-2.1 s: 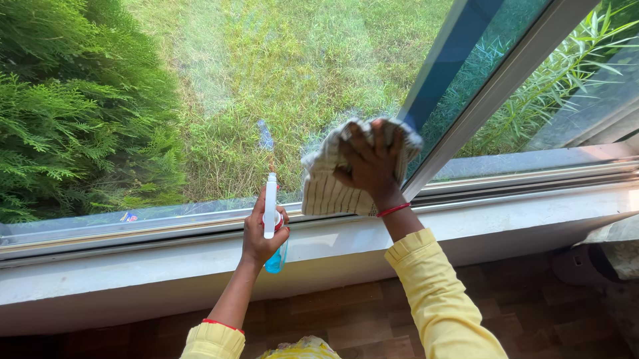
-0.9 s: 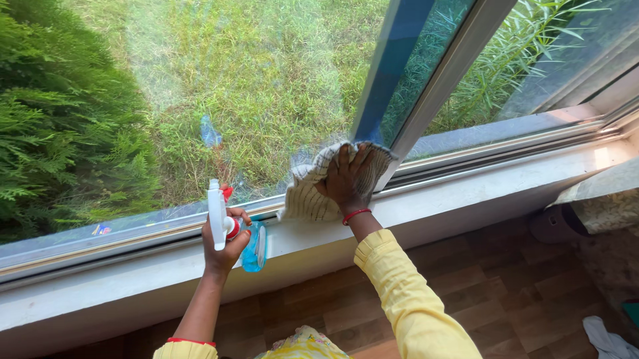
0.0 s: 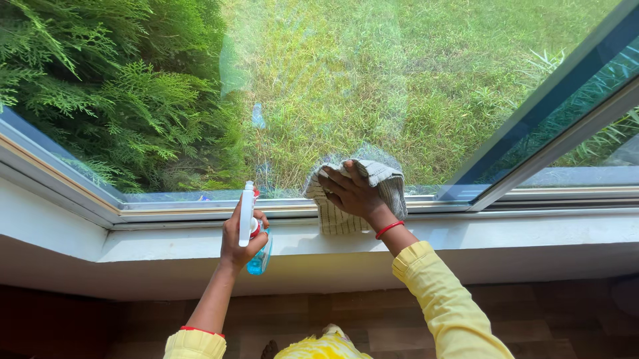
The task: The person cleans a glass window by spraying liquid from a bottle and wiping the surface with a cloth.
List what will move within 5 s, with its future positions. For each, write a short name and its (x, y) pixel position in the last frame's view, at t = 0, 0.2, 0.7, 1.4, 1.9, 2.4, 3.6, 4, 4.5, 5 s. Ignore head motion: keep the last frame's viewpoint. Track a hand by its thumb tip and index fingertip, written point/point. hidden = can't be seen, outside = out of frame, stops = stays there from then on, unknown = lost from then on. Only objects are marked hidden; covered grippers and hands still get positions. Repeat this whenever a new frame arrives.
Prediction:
spray bottle with blue liquid: (254, 229) (228, 230) (187, 236) (132, 240) (126, 245) (125, 248) (215, 240) (258, 229) (316, 207) (319, 201)
striped cleaning cloth: (356, 194) (341, 163) (301, 195) (236, 192) (164, 165) (191, 208) (274, 212) (359, 157) (382, 183) (406, 168)
left hand: (263, 232)/(255, 190) (237, 235)/(225, 191) (197, 237)/(184, 195) (145, 241)/(120, 199) (141, 248)/(114, 204) (138, 252)/(111, 207) (224, 244)/(213, 200) (267, 229)/(263, 198) (325, 209)/(313, 171) (326, 205)/(316, 167)
right hand: (327, 191)/(322, 176) (307, 161)/(312, 136) (264, 196)/(250, 176) (200, 193)/(183, 172) (122, 154)/(90, 132) (157, 210)/(132, 199) (252, 209)/(241, 191) (340, 149)/(355, 124) (354, 187)/(343, 166) (382, 162)/(386, 141)

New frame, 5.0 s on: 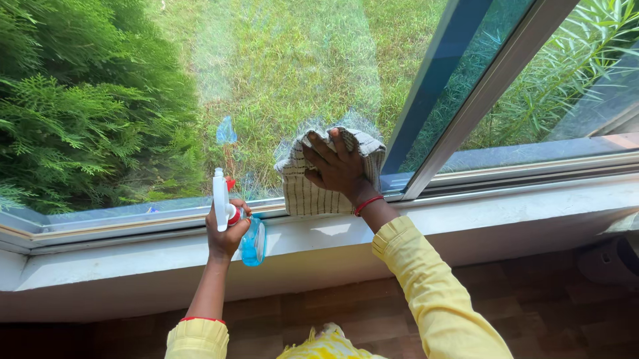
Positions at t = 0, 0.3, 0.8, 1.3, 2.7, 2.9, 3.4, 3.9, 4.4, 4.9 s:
spray bottle with blue liquid: (237, 217) (233, 215) (221, 218) (197, 224) (224, 226) (197, 233) (132, 245) (125, 250) (200, 237) (285, 220)
striped cleaning cloth: (329, 173) (347, 154) (337, 190) (356, 164) (275, 158) (254, 185) (188, 188) (231, 207) (293, 190) (356, 178)
left hand: (245, 220)/(230, 180) (241, 218)/(225, 179) (230, 218)/(214, 181) (207, 226)/(189, 186) (230, 225)/(217, 188) (205, 232)/(190, 193) (141, 244)/(122, 205) (139, 251)/(116, 209) (210, 236)/(192, 193) (293, 220)/(279, 183)
right hand: (304, 169)/(305, 146) (323, 154)/(318, 129) (322, 184)/(328, 167) (343, 150)/(355, 131) (250, 156)/(251, 125) (227, 183)/(219, 159) (159, 182)/(146, 157) (212, 208)/(186, 193) (278, 183)/(264, 168) (343, 169)/(320, 163)

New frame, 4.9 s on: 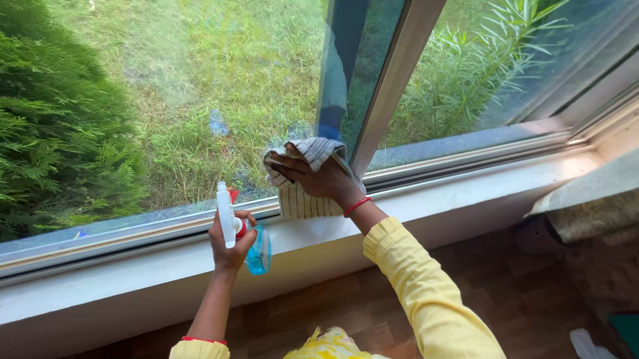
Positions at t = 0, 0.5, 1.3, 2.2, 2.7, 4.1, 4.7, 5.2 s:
spray bottle with blue liquid: (241, 229) (275, 221) (265, 215) (273, 217) (308, 221) (314, 218) (311, 227) (310, 225)
striped cleaning cloth: (313, 179) (339, 154) (321, 170) (326, 188) (349, 134) (345, 144) (338, 189) (347, 164)
left hand: (249, 228)/(230, 191) (284, 221)/(267, 183) (274, 218)/(256, 179) (281, 218)/(262, 181) (317, 221)/(297, 186) (321, 219)/(302, 183) (320, 230)/(296, 192) (319, 229)/(297, 191)
right hand: (299, 172)/(275, 167) (336, 123)/(375, 99) (322, 148)/(357, 126) (323, 165)/(355, 145) (332, 103)/(382, 64) (331, 127)/(338, 96) (321, 178)/(323, 159) (320, 156)/(313, 133)

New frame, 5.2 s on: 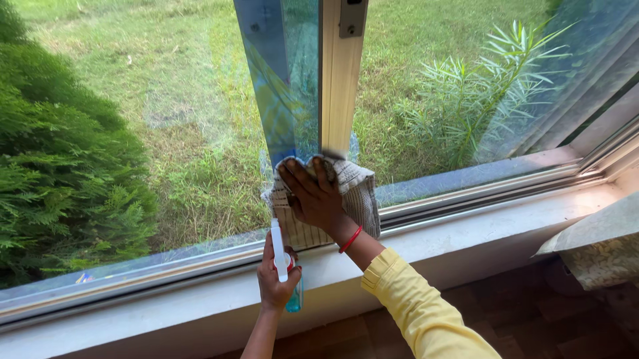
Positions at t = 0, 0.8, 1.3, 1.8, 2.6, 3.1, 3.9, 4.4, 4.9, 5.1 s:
spray bottle with blue liquid: (286, 265) (275, 255) (282, 255) (278, 255) (281, 267) (281, 262) (269, 269) (253, 266) (247, 265) (247, 268)
striped cleaning cloth: (321, 201) (317, 120) (320, 109) (340, 109) (319, 172) (326, 148) (300, 182) (313, 199) (305, 230) (305, 229)
left hand: (295, 269)/(273, 230) (286, 254)/(264, 220) (293, 257)/(271, 219) (288, 255)/(264, 219) (292, 269)/(268, 231) (292, 266)/(271, 224) (280, 270)/(260, 233) (263, 266)/(250, 231) (256, 268)/(239, 228) (257, 269)/(237, 231)
right hand: (294, 194)/(283, 173) (276, 99)/(276, 43) (275, 88)/(270, 24) (280, 101)/(267, 43) (313, 141)/(342, 106) (298, 128)/(296, 87) (284, 158)/(298, 119) (286, 191)/(283, 163) (293, 223)/(302, 199) (289, 223)/(296, 198)

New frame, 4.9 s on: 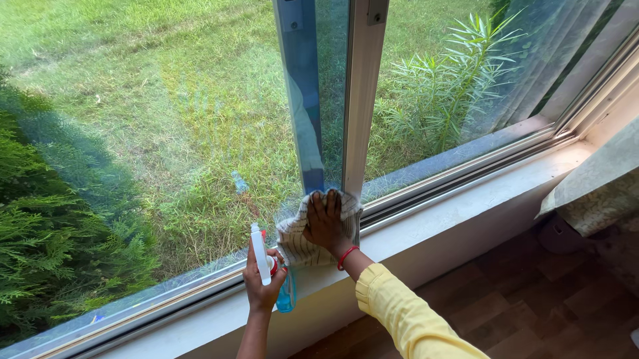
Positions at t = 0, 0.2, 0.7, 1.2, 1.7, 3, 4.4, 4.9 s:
spray bottle with blue liquid: (272, 267) (272, 270) (278, 272) (307, 272) (300, 260) (317, 262) (329, 264) (328, 258)
striped cleaning cloth: (318, 229) (317, 228) (315, 220) (329, 182) (333, 209) (341, 196) (345, 171) (346, 196)
left hand: (281, 269)/(258, 233) (282, 269)/(258, 236) (289, 272)/(265, 236) (317, 273)/(292, 236) (308, 259)/(285, 228) (327, 263)/(296, 227) (342, 266)/(308, 230) (339, 262)/(310, 223)
right hand: (305, 225)/(310, 200) (301, 225)/(304, 200) (303, 211)/(294, 193) (332, 146)/(366, 119) (330, 186)/(353, 156) (345, 165)/(364, 137) (341, 138)/(375, 116) (344, 173)/(372, 149)

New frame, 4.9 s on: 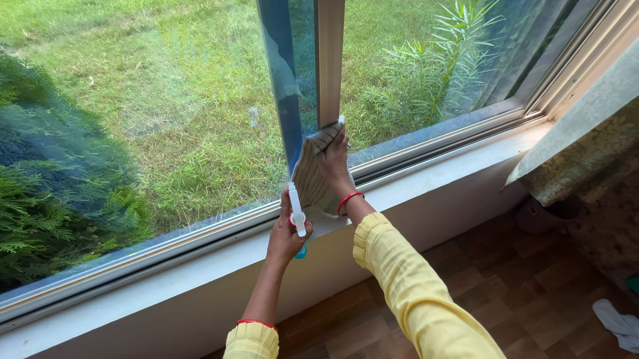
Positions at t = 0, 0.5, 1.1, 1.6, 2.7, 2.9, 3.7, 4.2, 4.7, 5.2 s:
spray bottle with blue liquid: (298, 221) (301, 221) (301, 219) (307, 218) (298, 215) (298, 215) (287, 216) (258, 226) stops
striped cleaning cloth: (319, 170) (325, 187) (323, 178) (324, 204) (319, 196) (318, 168) (313, 177) (314, 207) (318, 152) (323, 149)
left hand: (308, 226)/(281, 189) (313, 231)/(287, 185) (312, 224)/(283, 188) (317, 224)/(293, 185) (307, 219)/(281, 183) (307, 217)/(280, 183) (297, 219)/(269, 188) (268, 225)/(239, 195) (263, 224)/(236, 196) (263, 224)/(237, 194)
right hand: (318, 147)/(344, 125) (325, 171)/(347, 146) (317, 156)/(339, 128) (319, 191)/(335, 166) (316, 177)/(329, 153) (313, 139)/(328, 118) (308, 149)/(326, 127) (309, 180)/(331, 155) (297, 127)/(322, 94) (298, 149)/(289, 126)

